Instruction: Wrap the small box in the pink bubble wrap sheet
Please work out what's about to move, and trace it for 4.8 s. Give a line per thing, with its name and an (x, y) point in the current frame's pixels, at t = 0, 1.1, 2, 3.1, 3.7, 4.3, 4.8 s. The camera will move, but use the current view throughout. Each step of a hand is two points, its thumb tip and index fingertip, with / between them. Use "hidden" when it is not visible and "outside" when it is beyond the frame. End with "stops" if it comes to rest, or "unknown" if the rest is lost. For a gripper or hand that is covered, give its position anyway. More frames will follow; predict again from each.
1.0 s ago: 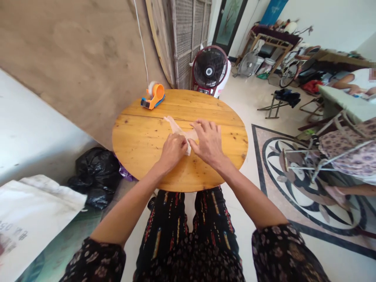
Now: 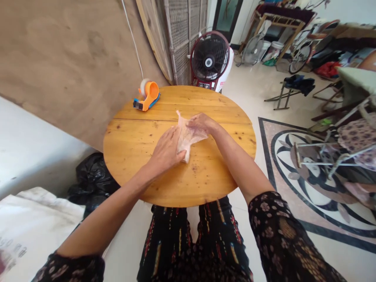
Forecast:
pink bubble wrap sheet: (188, 137) (190, 137) (189, 138) (187, 138) (185, 141) (186, 146) (186, 145)
left hand: (183, 151)/(185, 130) (185, 151)/(191, 136) (187, 150)/(189, 137) (187, 151)/(188, 139) (186, 150)/(184, 142) (186, 150)/(187, 127) (186, 151)/(188, 140)
right hand: (187, 127)/(191, 127) (190, 116)/(191, 122) (200, 114)/(204, 120) (190, 121)/(193, 125) (185, 126)/(188, 131) (185, 134)/(184, 133) (186, 133)/(184, 133)

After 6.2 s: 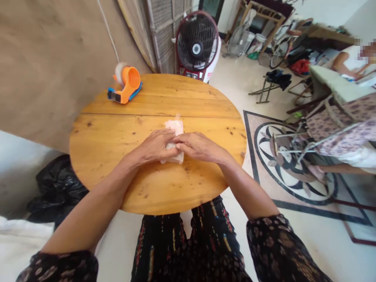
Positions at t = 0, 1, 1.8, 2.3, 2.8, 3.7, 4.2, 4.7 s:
pink bubble wrap sheet: (175, 135) (173, 136) (171, 145) (170, 140) (171, 139) (171, 142) (167, 141) (167, 141)
small white box: (175, 154) (172, 153) (172, 154) (171, 149) (172, 148) (172, 146) (169, 142) (169, 141)
left hand: (178, 148)/(179, 145) (178, 147)/(178, 144) (178, 138)/(174, 147) (165, 141)/(167, 141) (167, 146)/(170, 150) (169, 136)/(168, 143) (164, 132)/(156, 141) (165, 138)/(163, 142)
right hand: (178, 145)/(173, 150) (174, 159)/(170, 145) (172, 154)/(169, 150) (172, 149)/(182, 152) (174, 148)/(174, 146) (167, 145)/(171, 144) (168, 136)/(170, 139) (171, 135)/(171, 131)

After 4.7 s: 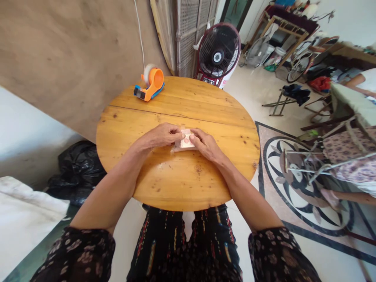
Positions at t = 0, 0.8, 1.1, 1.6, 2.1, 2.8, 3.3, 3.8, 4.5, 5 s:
pink bubble wrap sheet: (184, 141) (184, 146) (185, 148) (185, 148) (187, 148) (185, 149) (187, 148) (186, 146) (192, 140) (189, 133)
small white box: (186, 141) (185, 146) (186, 147) (186, 147) (188, 148) (186, 149) (188, 147) (187, 146) (192, 139) (190, 133)
left hand: (183, 137)/(180, 141) (181, 142)/(180, 147) (182, 143)/(180, 149) (183, 143)/(182, 142) (187, 142)/(188, 138) (186, 141)/(187, 143) (185, 140)/(186, 140) (181, 140)/(185, 139) (190, 145)/(197, 135) (187, 142)/(186, 120)
right hand: (189, 136)/(188, 132) (196, 133)/(194, 137) (193, 136)/(193, 128) (191, 130)/(191, 132) (191, 134)/(191, 137) (189, 145)/(186, 148) (202, 131)/(202, 137) (189, 158)/(182, 132) (195, 150)/(194, 122) (194, 140)/(193, 119)

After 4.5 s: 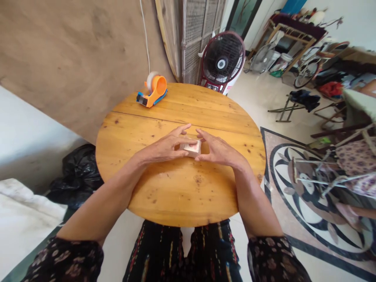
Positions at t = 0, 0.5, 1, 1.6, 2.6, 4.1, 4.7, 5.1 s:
pink bubble wrap sheet: (192, 148) (189, 141) (190, 140) (189, 141) (189, 141) (192, 145) stops
small white box: (192, 147) (190, 141) (190, 139) (190, 140) (190, 140) (192, 145) stops
left hand: (190, 154)/(197, 143) (186, 150)/(186, 128) (182, 147)/(186, 133) (181, 145)/(184, 136) (175, 140)/(179, 127) (188, 132)/(192, 127) (185, 130)/(190, 127) (175, 123)/(182, 120)
right hand: (195, 158)/(195, 129) (195, 148)/(194, 126) (201, 150)/(196, 143) (207, 143)/(200, 134) (204, 148)/(200, 137) (199, 130)/(192, 123) (201, 129)/(193, 123) (215, 122)/(204, 116)

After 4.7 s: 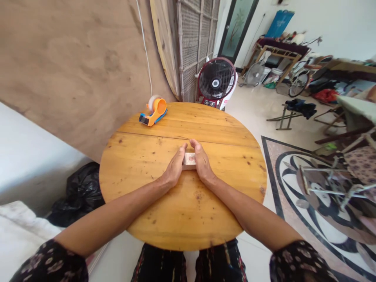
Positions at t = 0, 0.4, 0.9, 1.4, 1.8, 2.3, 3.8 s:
left hand: (183, 146)/(188, 143) (173, 141)/(181, 136) (162, 137)/(173, 133) (184, 144)/(188, 140) (183, 142)/(189, 138) (180, 167)/(184, 151) (183, 167)/(190, 162)
right hand: (198, 145)/(191, 139) (210, 138)/(200, 132) (223, 135)/(208, 131) (201, 142)/(193, 138) (197, 140)/(192, 136) (204, 168)/(199, 152) (198, 171)/(199, 165)

